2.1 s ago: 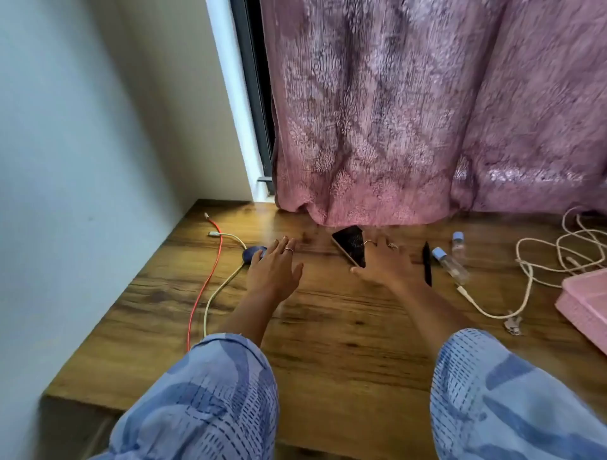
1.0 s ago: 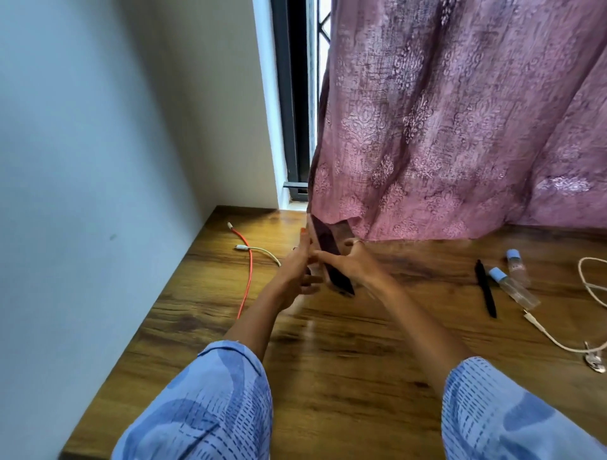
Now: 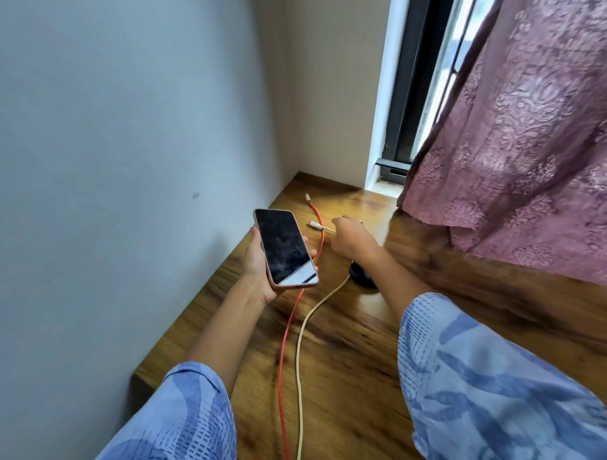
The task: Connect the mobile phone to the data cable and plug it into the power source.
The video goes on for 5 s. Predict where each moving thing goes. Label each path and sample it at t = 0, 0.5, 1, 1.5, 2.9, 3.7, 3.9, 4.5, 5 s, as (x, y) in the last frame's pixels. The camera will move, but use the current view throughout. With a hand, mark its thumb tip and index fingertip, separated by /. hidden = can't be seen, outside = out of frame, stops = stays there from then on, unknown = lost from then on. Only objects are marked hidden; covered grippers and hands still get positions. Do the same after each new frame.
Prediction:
black smartphone in pink case: (285, 248) (268, 241) (302, 205) (368, 191) (376, 190) (503, 298) (503, 300) (512, 279) (454, 283)
cream charging cable: (301, 337) (305, 326) (310, 320) (340, 330) (329, 336) (393, 416) (394, 416) (354, 363) (354, 363)
left hand: (258, 225)/(296, 233) (244, 220)/(281, 226) (280, 183)/(331, 185) (333, 172)/(388, 171) (343, 155)/(403, 167) (446, 252)/(464, 271) (442, 253)/(458, 276) (452, 239)/(434, 246) (349, 217)/(349, 210)
right hand: (339, 236)/(335, 225) (326, 217)/(321, 213) (375, 193)/(363, 199) (422, 253)/(404, 267) (389, 248)/(377, 272) (490, 306)/(473, 297) (489, 311)/(474, 304) (480, 298)/(478, 309) (400, 243)/(401, 246)

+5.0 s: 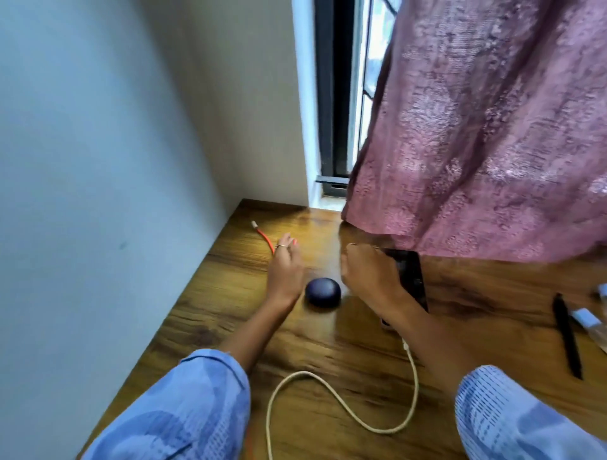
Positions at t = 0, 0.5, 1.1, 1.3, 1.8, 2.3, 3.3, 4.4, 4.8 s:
dark blue oval mouse-like case: (322, 292) (322, 292) (322, 292) (322, 292) (318, 276) (311, 245) (312, 246) (309, 260) (305, 262)
red charging cable: (267, 240) (265, 323) (236, 322) (265, 344) (295, 372) (268, 376) (260, 400) (275, 381) (292, 379)
left hand: (294, 240)/(294, 232) (220, 263)/(220, 250) (250, 263)/(252, 250) (300, 274)/(300, 262) (337, 284)/(312, 272) (313, 226)/(322, 237) (320, 224)/(322, 229) (323, 255)/(310, 250) (317, 268)/(304, 254)
right hand: (348, 256)/(349, 259) (263, 246)/(250, 228) (281, 208)/(284, 189) (362, 216)/(373, 208) (391, 279)/(388, 274) (334, 264)/(335, 252) (325, 260)/(322, 252) (311, 275)/(318, 279) (306, 275)/(313, 280)

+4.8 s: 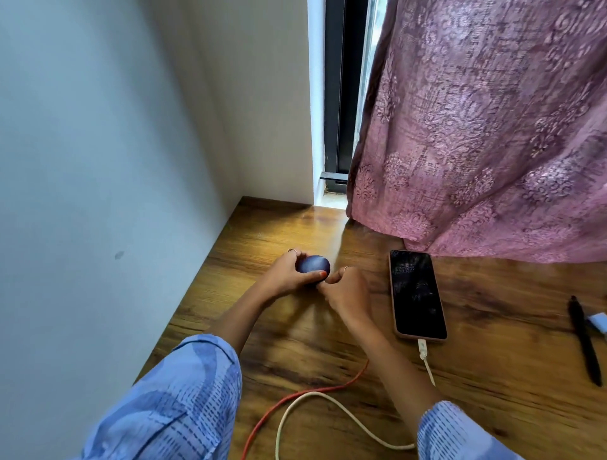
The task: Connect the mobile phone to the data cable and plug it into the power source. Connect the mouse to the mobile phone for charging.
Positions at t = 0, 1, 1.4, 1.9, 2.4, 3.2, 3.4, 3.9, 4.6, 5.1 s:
red charging cable: (303, 392) outside stops
left hand: (326, 274)/(311, 258) (171, 362)/(174, 347) outside outside outside outside outside outside (259, 342)/(260, 317) (265, 337)/(262, 314)
right hand: (315, 281)/(322, 287) (246, 321)/(254, 289) outside outside outside outside outside outside (335, 280)/(320, 261) (327, 269)/(294, 264)

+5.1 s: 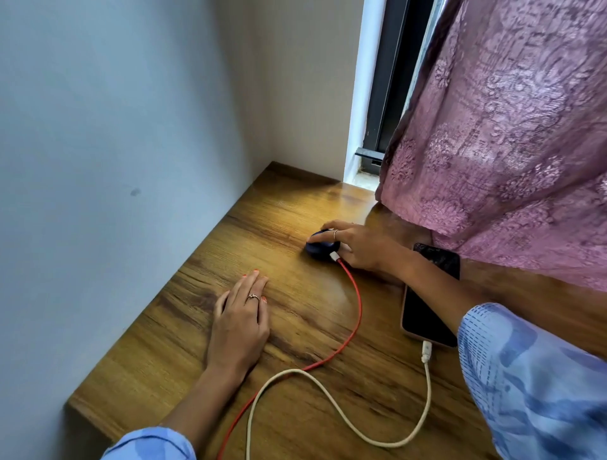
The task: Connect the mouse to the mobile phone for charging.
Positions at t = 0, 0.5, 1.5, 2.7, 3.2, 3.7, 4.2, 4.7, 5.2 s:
black smartphone in pink case: (430, 302) (430, 302) (430, 302) (430, 282) (418, 289) (423, 266) (420, 269) (403, 295) (400, 299)
dark blue oval mouse-like case: (322, 246) (338, 248) (337, 248) (338, 255) stops
red charging cable: (327, 359) (293, 348) (298, 354) (319, 355) stops
right hand: (341, 248)/(309, 237) (336, 253)/(331, 235) (336, 259)/(336, 235) (391, 289)/(473, 290) (390, 303)/(457, 292) (381, 290)/(467, 274) (378, 289)/(461, 275) (371, 304)/(442, 292) (370, 308)/(436, 297)

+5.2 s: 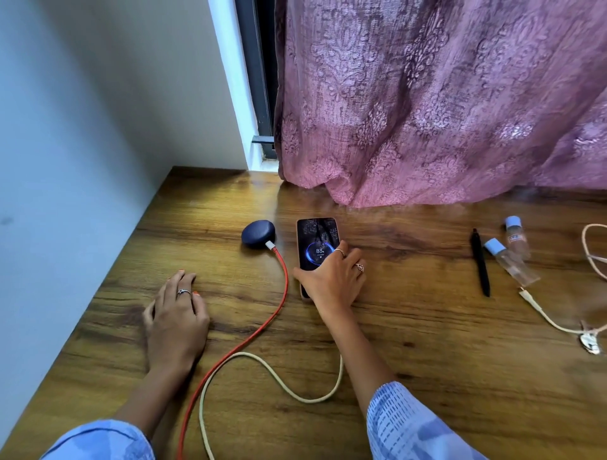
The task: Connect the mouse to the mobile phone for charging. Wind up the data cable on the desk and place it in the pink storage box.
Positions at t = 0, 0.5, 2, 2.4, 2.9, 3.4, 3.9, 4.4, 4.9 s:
white data cable: (564, 329) (564, 329) (568, 329) outside outside outside outside outside hidden
left hand: (195, 296)/(194, 276) (195, 296)/(193, 281) outside/(564, 271) outside outside unknown
right hand: (295, 269)/(345, 242) (363, 292)/(392, 281) outside/(592, 317) outside outside outside outside unknown

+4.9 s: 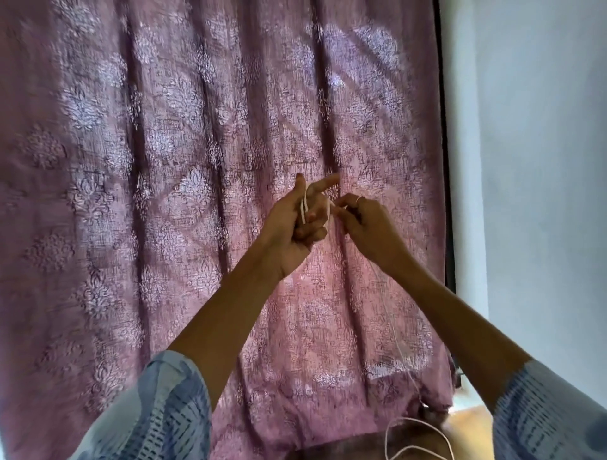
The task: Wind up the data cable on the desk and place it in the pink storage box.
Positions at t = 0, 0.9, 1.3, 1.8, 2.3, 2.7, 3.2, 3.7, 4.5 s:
white data cable: (313, 207) (291, 206) (312, 240) (322, 239) (326, 244) (335, 292) (327, 268) (308, 268) (344, 304)
left hand: (306, 176)/(342, 180) (304, 207)/(314, 195) (313, 210)/(342, 259) (331, 198)/(358, 195) (353, 245)/(352, 237) (341, 259)/(364, 316) (338, 230)/(364, 220) (337, 273)/(325, 249) (330, 262)/(346, 310)
right hand: (333, 205)/(329, 212) (309, 227)/(315, 224) (318, 218)/(332, 217) (337, 267)/(331, 292) (354, 297)/(340, 292) (346, 282)/(347, 277) (343, 271)/(337, 282) (334, 322)/(329, 318) (349, 276)/(356, 286)

